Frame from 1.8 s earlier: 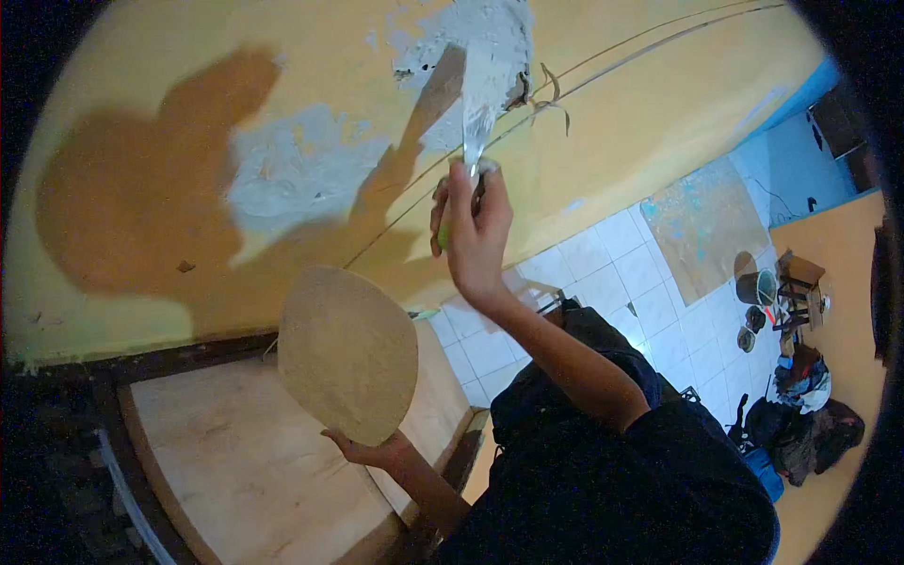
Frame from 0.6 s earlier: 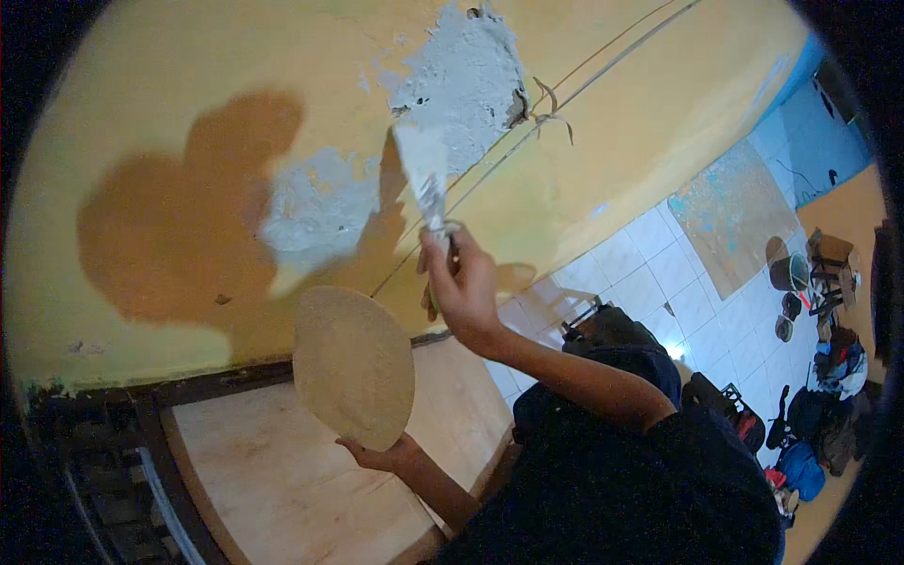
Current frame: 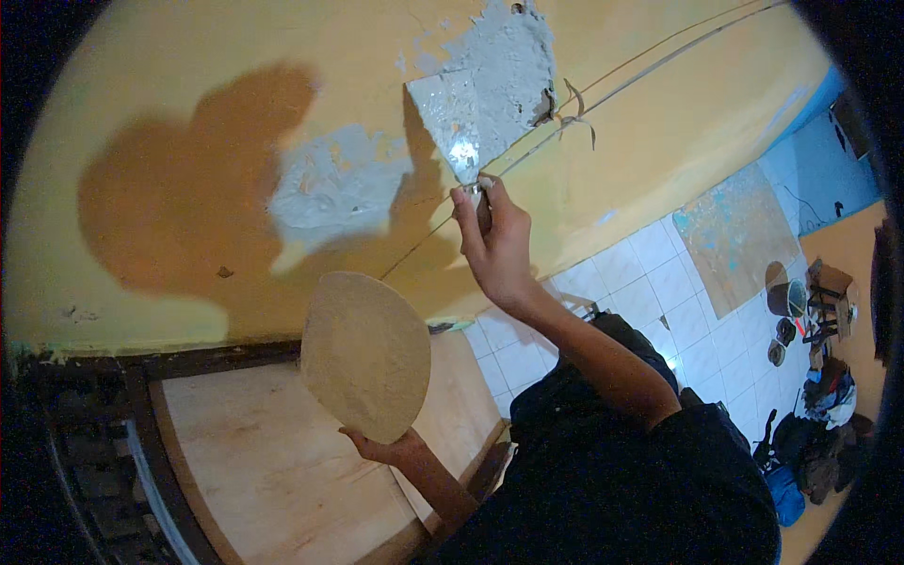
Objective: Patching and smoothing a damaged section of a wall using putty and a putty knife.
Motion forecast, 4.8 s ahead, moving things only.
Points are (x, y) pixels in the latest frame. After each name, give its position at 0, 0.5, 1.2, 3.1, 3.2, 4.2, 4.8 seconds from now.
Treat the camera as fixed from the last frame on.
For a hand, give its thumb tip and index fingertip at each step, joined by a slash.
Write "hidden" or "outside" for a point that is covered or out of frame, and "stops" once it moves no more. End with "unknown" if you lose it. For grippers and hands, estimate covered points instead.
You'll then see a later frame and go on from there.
putty knife with green handle: (465, 162) (472, 147) (492, 167) (493, 158) (487, 167) (461, 193) (475, 167)
left hand: (342, 429)/(343, 401) (343, 429)/(345, 401) (346, 427)/(347, 398) (350, 430)/(349, 404) (348, 430)/(349, 403) (351, 430)/(351, 404) (356, 441)/(357, 414)
right hand: (458, 198)/(469, 195) (466, 179)/(477, 169) (495, 196)/(507, 185) (487, 181)/(496, 188) (477, 195)/(489, 202) (452, 212)/(457, 227) (448, 193)/(451, 203)

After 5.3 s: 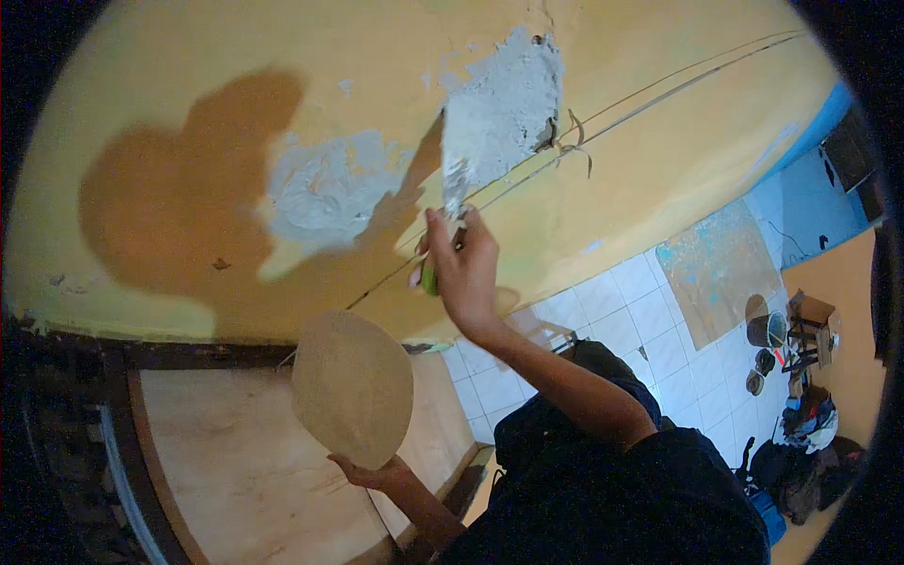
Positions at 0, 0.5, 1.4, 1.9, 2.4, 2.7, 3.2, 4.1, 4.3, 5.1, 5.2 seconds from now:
putty knife with green handle: (453, 198) (457, 209) (566, 106) (558, 83) (550, 89) (516, 148) (604, 195) (562, 167) (565, 166) (664, 271) (678, 263)
square plate coated with putty: (352, 388) (354, 382) (360, 369) (358, 370) (355, 366) (363, 365) (379, 355) (401, 373) (400, 371) (456, 319) (481, 299)
right hand: (431, 215)/(435, 228) (436, 229)/(439, 241) (599, 128)/(598, 113) (600, 100)/(601, 81) (591, 114)/(593, 98) (560, 158)/(564, 142) (611, 218)/(620, 214) (569, 176)/(578, 160) (574, 175)/(582, 160) (674, 291)/(678, 282) (692, 286)/(694, 268)

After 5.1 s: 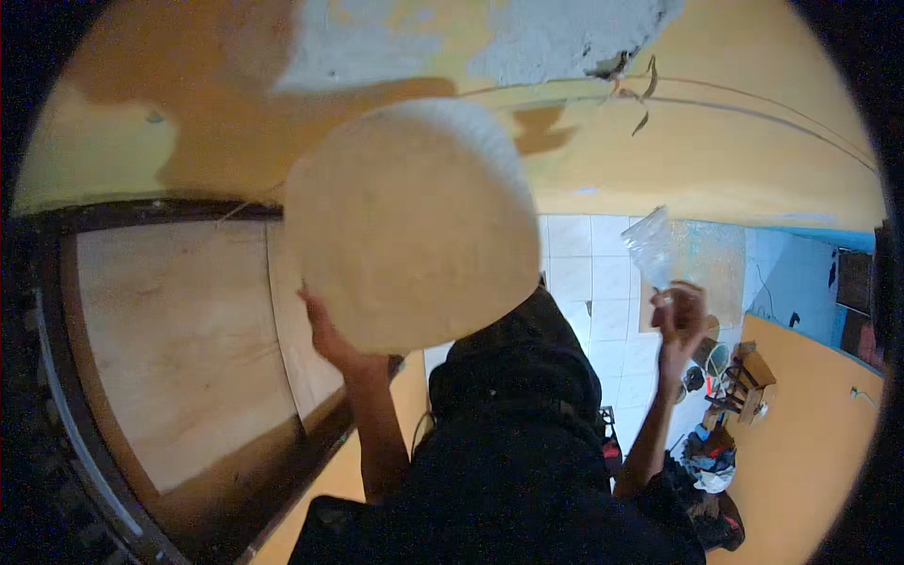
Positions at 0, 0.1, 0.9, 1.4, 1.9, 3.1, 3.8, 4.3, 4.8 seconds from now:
putty knife with green handle: (657, 268) (679, 276) (679, 311) (639, 302) (656, 304) (658, 220) (664, 235) (654, 243) (661, 148)
square plate coated with putty: (412, 226) (447, 214) (630, 287) (627, 277) (573, 252) (449, 252) (406, 217) (377, 270) (382, 253)
left hand: (306, 300)/(320, 268) (320, 277)/(345, 241) (521, 251)/(560, 213) (517, 252)/(554, 212) (440, 244)/(481, 216) (359, 284)/(386, 259) (320, 269)/(341, 241) (296, 334)/(312, 297) (306, 321)/(319, 286)
right hand: (659, 295)/(666, 287) (681, 306)/(692, 290) (714, 343)/(736, 304) (667, 334)/(678, 309) (673, 342)/(689, 313) (666, 252)/(678, 227) (673, 269)/(683, 246) (666, 274)/(674, 252) (698, 181)/(687, 176)

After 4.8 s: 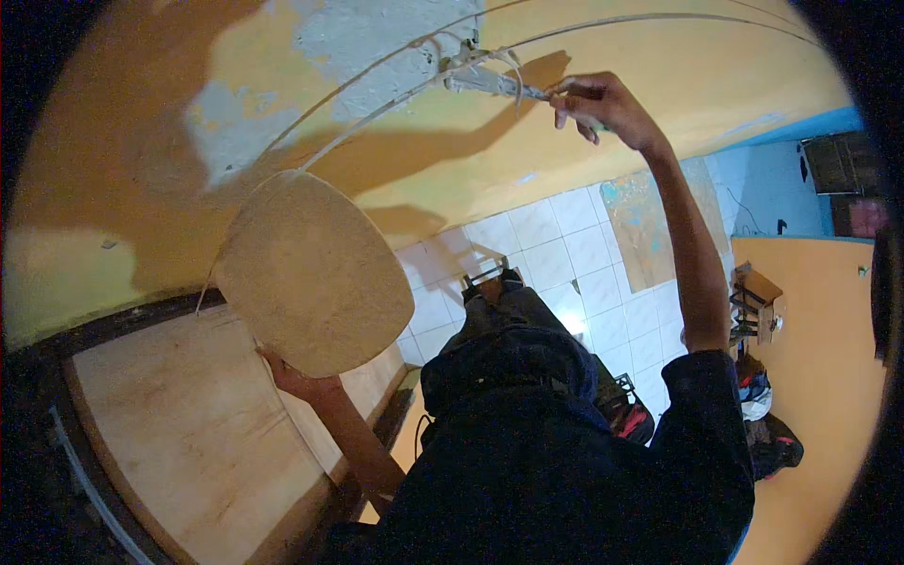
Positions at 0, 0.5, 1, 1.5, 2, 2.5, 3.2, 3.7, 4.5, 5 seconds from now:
putty knife with green handle: (514, 89) (550, 76) (519, 106) (532, 101) (523, 78) (530, 104) (484, 98) (480, 142) (473, 87) (495, 89)
square plate coated with putty: (314, 274) (304, 281) (301, 280) (300, 279) (305, 281) (307, 282) (285, 299) (282, 289) (280, 289) (293, 288)
left hand: (262, 349)/(268, 317) (260, 352)/(265, 322) (254, 352)/(262, 317) (252, 355)/(259, 321) (252, 360)/(260, 324) (256, 360)/(261, 326) (245, 370)/(252, 339) (243, 362)/(249, 329) (242, 359)/(247, 326) (246, 361)/(254, 330)
right hand: (559, 100)/(552, 103) (582, 82)/(575, 90) (549, 112)/(552, 119) (560, 100)/(567, 104) (556, 76)/(567, 83) (562, 126)/(566, 114) (496, 122)/(505, 108) (508, 168)/(505, 150) (490, 100)/(492, 95) (517, 103)/(519, 103)

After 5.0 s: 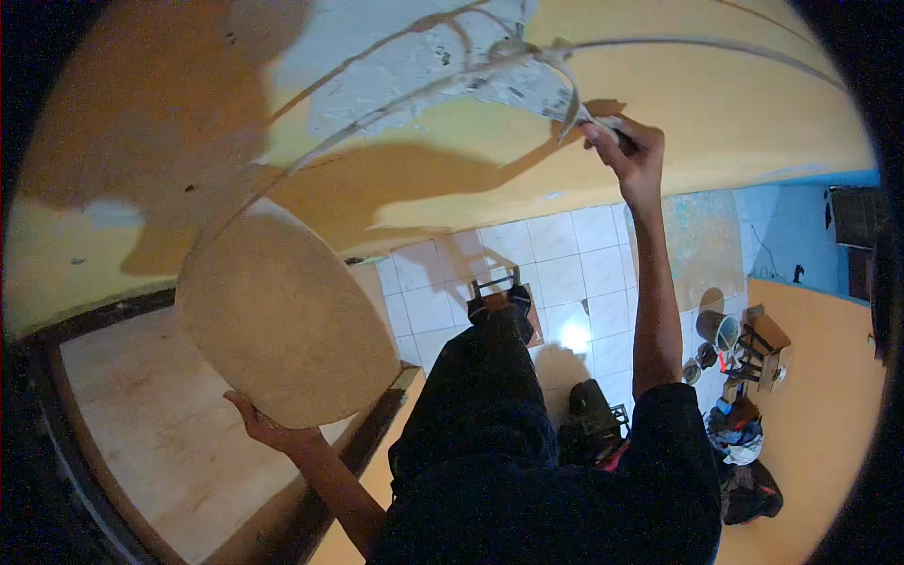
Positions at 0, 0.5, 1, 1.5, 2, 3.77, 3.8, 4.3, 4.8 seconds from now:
putty knife with green handle: (562, 106) (557, 220) (530, 196) (530, 202) (521, 204) (597, 127) (585, 127) (588, 127) (536, 142)
square plate coated with putty: (285, 316) (295, 302) (296, 300) (290, 297) (286, 293) (282, 300) stops
left hand: (229, 398)/(240, 360) (237, 387)/(247, 350) (234, 384)/(245, 344) (226, 380)/(237, 336) stops
right hand: (589, 132)/(588, 130) (572, 257)/(559, 244) (532, 234)/(509, 214) (521, 247)/(503, 233) (517, 276)/(555, 226) (634, 151)/(632, 124) (623, 151)/(621, 121) (622, 161)/(626, 133) (565, 181)/(572, 156)

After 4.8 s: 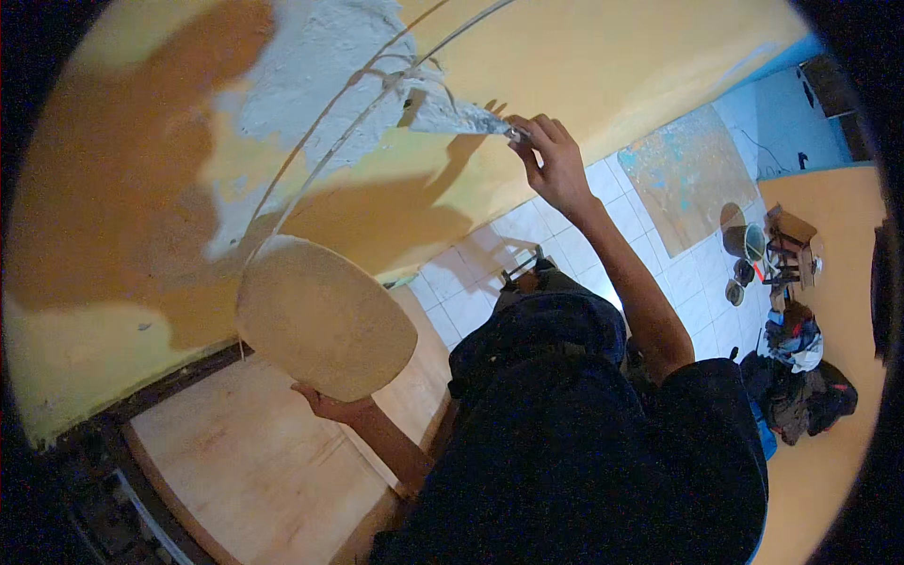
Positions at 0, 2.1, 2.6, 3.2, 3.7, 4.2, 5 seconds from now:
putty knife with green handle: (480, 121) (566, 262) (470, 277) (482, 267) (479, 275) (444, 258) (404, 269)
square plate coated with putty: (325, 318) (505, 273) (424, 302) (432, 280) (431, 269) (411, 275) (403, 242)
left hand: (294, 387)/(296, 354) (374, 324)/(408, 283) (340, 367)/(360, 330) (342, 333)/(364, 301) (339, 298)/(365, 262) (339, 311)/(360, 269) (331, 303)/(345, 258)

